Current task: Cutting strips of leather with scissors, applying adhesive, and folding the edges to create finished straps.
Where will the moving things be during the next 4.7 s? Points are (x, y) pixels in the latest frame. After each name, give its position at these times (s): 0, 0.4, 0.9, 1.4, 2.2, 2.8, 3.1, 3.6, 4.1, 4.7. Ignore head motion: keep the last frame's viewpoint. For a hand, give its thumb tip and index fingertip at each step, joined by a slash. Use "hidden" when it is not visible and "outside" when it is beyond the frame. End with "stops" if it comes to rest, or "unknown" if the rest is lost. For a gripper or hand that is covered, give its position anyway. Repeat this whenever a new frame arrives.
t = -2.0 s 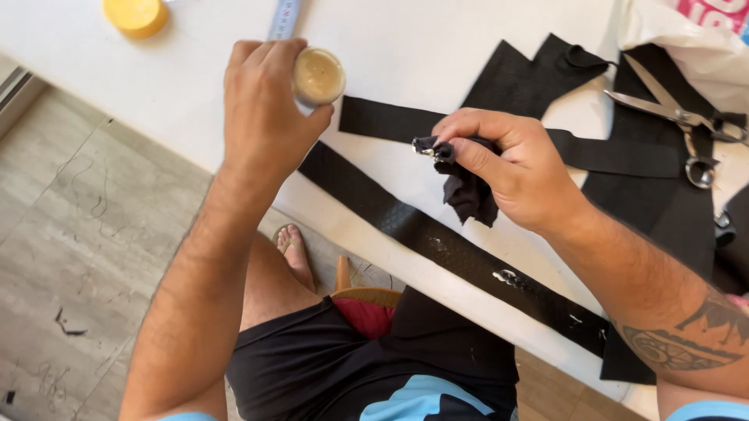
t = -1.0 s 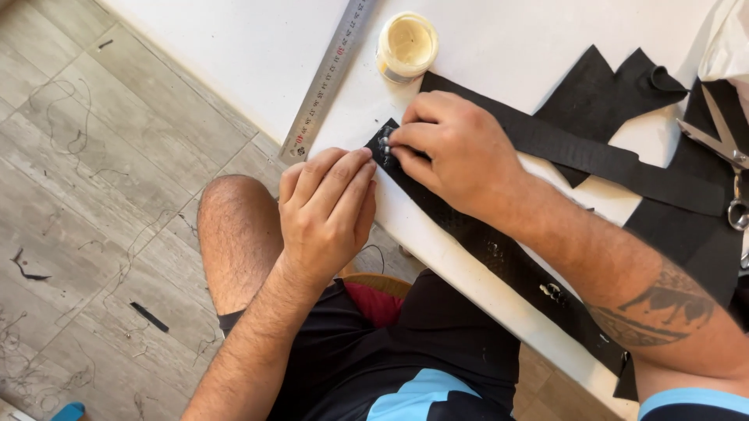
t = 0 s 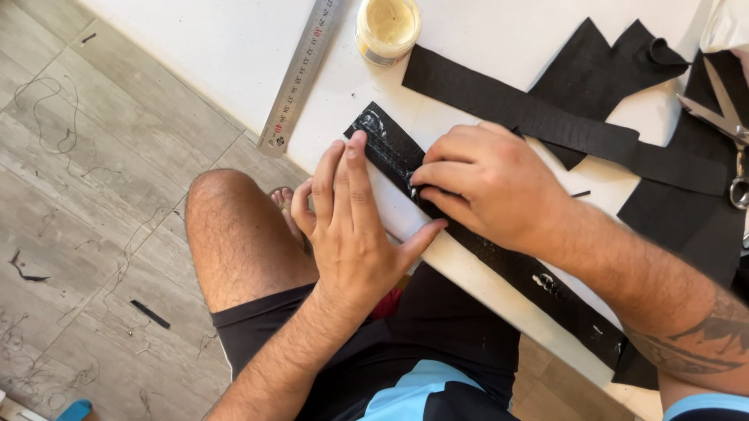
small dark crumpled cloth: (424, 193) (486, 122) (488, 108) (502, 122) (510, 128) (479, 107) (460, 109) (470, 109) (552, 146) (563, 193)
glossy black leather strip: (482, 240) (485, 244) (484, 241) (491, 250) (504, 234) (499, 235) (502, 242) (501, 238) (503, 232) (497, 213)
left hand: (450, 215)/(352, 148) (434, 219)/(350, 147) (442, 219)/(347, 147) (440, 221)/(356, 155) (434, 245)/(383, 178) (427, 244)/(381, 182) (426, 243)/(378, 180) (425, 247)/(370, 204) (422, 237)/(372, 188) (447, 218)/(400, 173)
right hand: (419, 189)/(417, 179) (378, 156)/(383, 161) (372, 139)/(383, 140) (391, 151)/(409, 162) (402, 155)/(415, 161) (360, 137)/(376, 143) (354, 140)/(374, 156) (355, 149)/(362, 133) (445, 196)/(461, 192) (535, 186)/(531, 185)

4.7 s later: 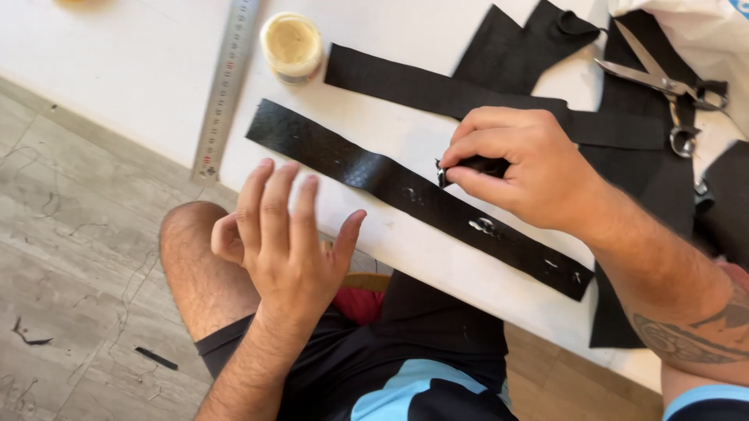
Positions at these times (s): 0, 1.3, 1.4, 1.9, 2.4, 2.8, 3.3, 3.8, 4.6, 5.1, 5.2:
small dark crumpled cloth: (474, 168) (520, 254) (500, 233) (478, 218) (554, 269) (544, 272) (549, 277) (558, 282) (522, 257) (555, 272) (515, 251)
glossy black leather strip: (419, 199) (416, 197) (411, 193) (407, 187) (410, 183) (406, 186) (407, 189) (401, 189) stops
left hand: (361, 212)/(312, 177) (436, 241)/(434, 226) (432, 236)/(430, 223) (431, 236)/(430, 222) (432, 235)/(432, 222) (507, 295)/(498, 270) (519, 304)/(504, 266) (505, 292)/(502, 265) (505, 292)/(503, 269) (512, 298)/(503, 271) (517, 300)/(506, 270)
right hand: (448, 167)/(444, 166) (516, 253)/(523, 256) (495, 234)/(508, 237) (474, 217)/(493, 225) (551, 262)/(566, 273) (546, 278)/(549, 282) (546, 281)/(548, 285) (559, 274)/(563, 284) (519, 252)/(529, 256) (551, 267)/(558, 270) (511, 248)/(522, 253)

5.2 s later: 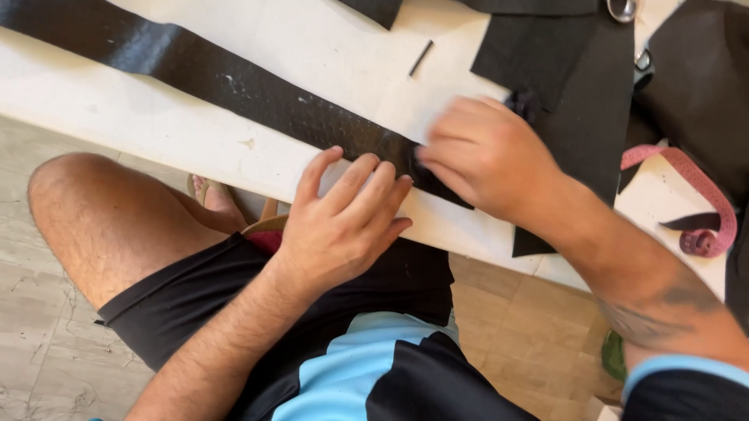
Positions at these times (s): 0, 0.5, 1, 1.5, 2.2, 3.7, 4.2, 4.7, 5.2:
small dark crumpled cloth: (421, 158) (488, 80) (454, 172) (501, 91) (511, 113) (458, 86) (508, 116) (515, 109) (488, 92)
glossy black leather strip: (228, 82) (229, 88) (223, 89) (229, 92) (232, 94) (217, 93) (209, 92) (203, 91) (199, 91)
left hand: (415, 213)/(404, 180) (410, 219)/(401, 182) (414, 219)/(400, 180) (416, 220)/(402, 176) (419, 221)/(405, 177) (379, 218)/(359, 167) (338, 204)/(307, 146) (322, 196)/(294, 141) (332, 217)/(308, 138)
right hand: (416, 155)/(431, 159) (396, 142)/(421, 148) (448, 169)/(456, 170) (393, 130)/(399, 149) (411, 158)/(420, 176) (365, 138)/(376, 158) (416, 170)/(425, 173) (431, 159)/(440, 169) (385, 135)/(395, 147)

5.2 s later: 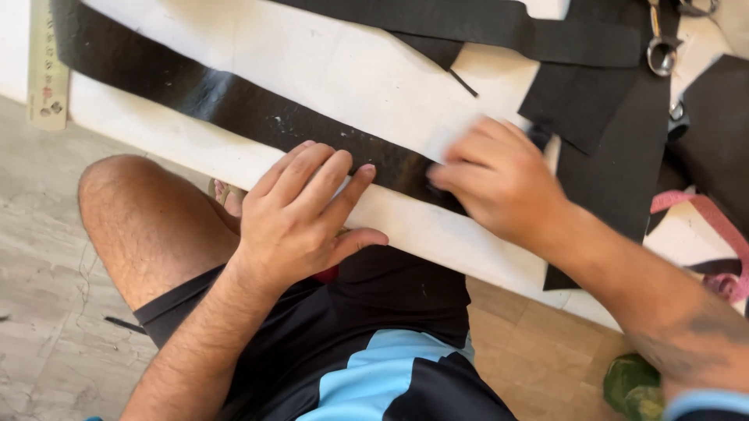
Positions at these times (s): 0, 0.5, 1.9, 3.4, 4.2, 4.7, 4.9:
small dark crumpled cloth: (538, 136) (614, 171) (525, 150) (536, 159) (476, 108) (450, 91) (505, 119)
glossy black leather strip: (275, 120) (291, 130) (340, 144) (367, 161) (359, 158) (343, 155) (355, 157)
left hand: (387, 245)/(367, 167) (418, 276)/(392, 180) (420, 274)/(395, 183) (403, 280)/(386, 189) (389, 268)/(361, 180) stops
right hand: (433, 167)/(442, 179) (584, 154)/(591, 148) (423, 183)/(426, 188) (429, 193)/(433, 194) (358, 145)/(372, 151) (334, 126)/(341, 136) (392, 160)/(403, 164)

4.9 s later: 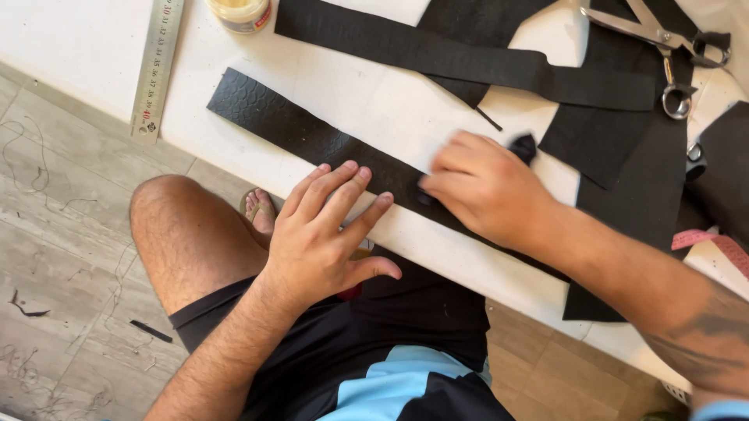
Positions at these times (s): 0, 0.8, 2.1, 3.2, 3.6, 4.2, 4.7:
small dark crumpled cloth: (521, 149) (520, 138) (541, 167) (500, 166) (523, 177) (528, 184) (503, 165)
glossy black leather strip: (386, 175) (394, 179) (380, 176) (390, 179) (390, 178) (407, 200) (390, 187)
left hand: (406, 275)/(389, 195) (408, 274)/(390, 197) (407, 267)/(386, 194) (405, 270)/(387, 195) (403, 268)/(386, 195) (426, 302)/(405, 212) (393, 290)/(372, 187)
right hand: (419, 180)/(428, 184) (422, 169)/(429, 177) (443, 194)/(454, 201) (404, 198)/(410, 209) (419, 199)/(424, 206) (425, 210)/(429, 208) (405, 192)/(406, 192)

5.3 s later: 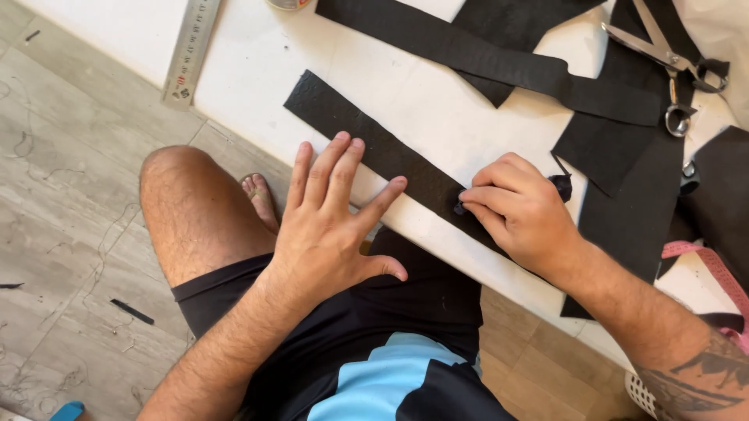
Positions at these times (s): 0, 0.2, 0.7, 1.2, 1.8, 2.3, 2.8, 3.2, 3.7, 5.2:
small dark crumpled cloth: (558, 187) (504, 137) (492, 144) (474, 136) (450, 106) (462, 115) (484, 134) (422, 74) (386, 52) (564, 283)
glossy black leather strip: (421, 181) (422, 187) (413, 193) (411, 178) (404, 185) (401, 189) (412, 196) (411, 192) (395, 180) (436, 193)
left hand: (420, 279)/(403, 178) (416, 274)/(406, 179) (388, 262)/(363, 142) (376, 249)/(349, 142) (358, 220)/(322, 125) (349, 214)/(320, 125) (337, 190)/(288, 103) (322, 184)/(279, 106) (327, 188)/(268, 123) (457, 262)/(421, 276)
right hand: (463, 194)/(463, 199) (398, 145)/(401, 150) (384, 155)/(383, 157) (368, 153)/(371, 161) (339, 124)/(341, 129) (359, 142)/(363, 150) (382, 163)/(387, 165) (315, 109)/(320, 111) (273, 76)/(279, 73) (527, 277)/(527, 269)

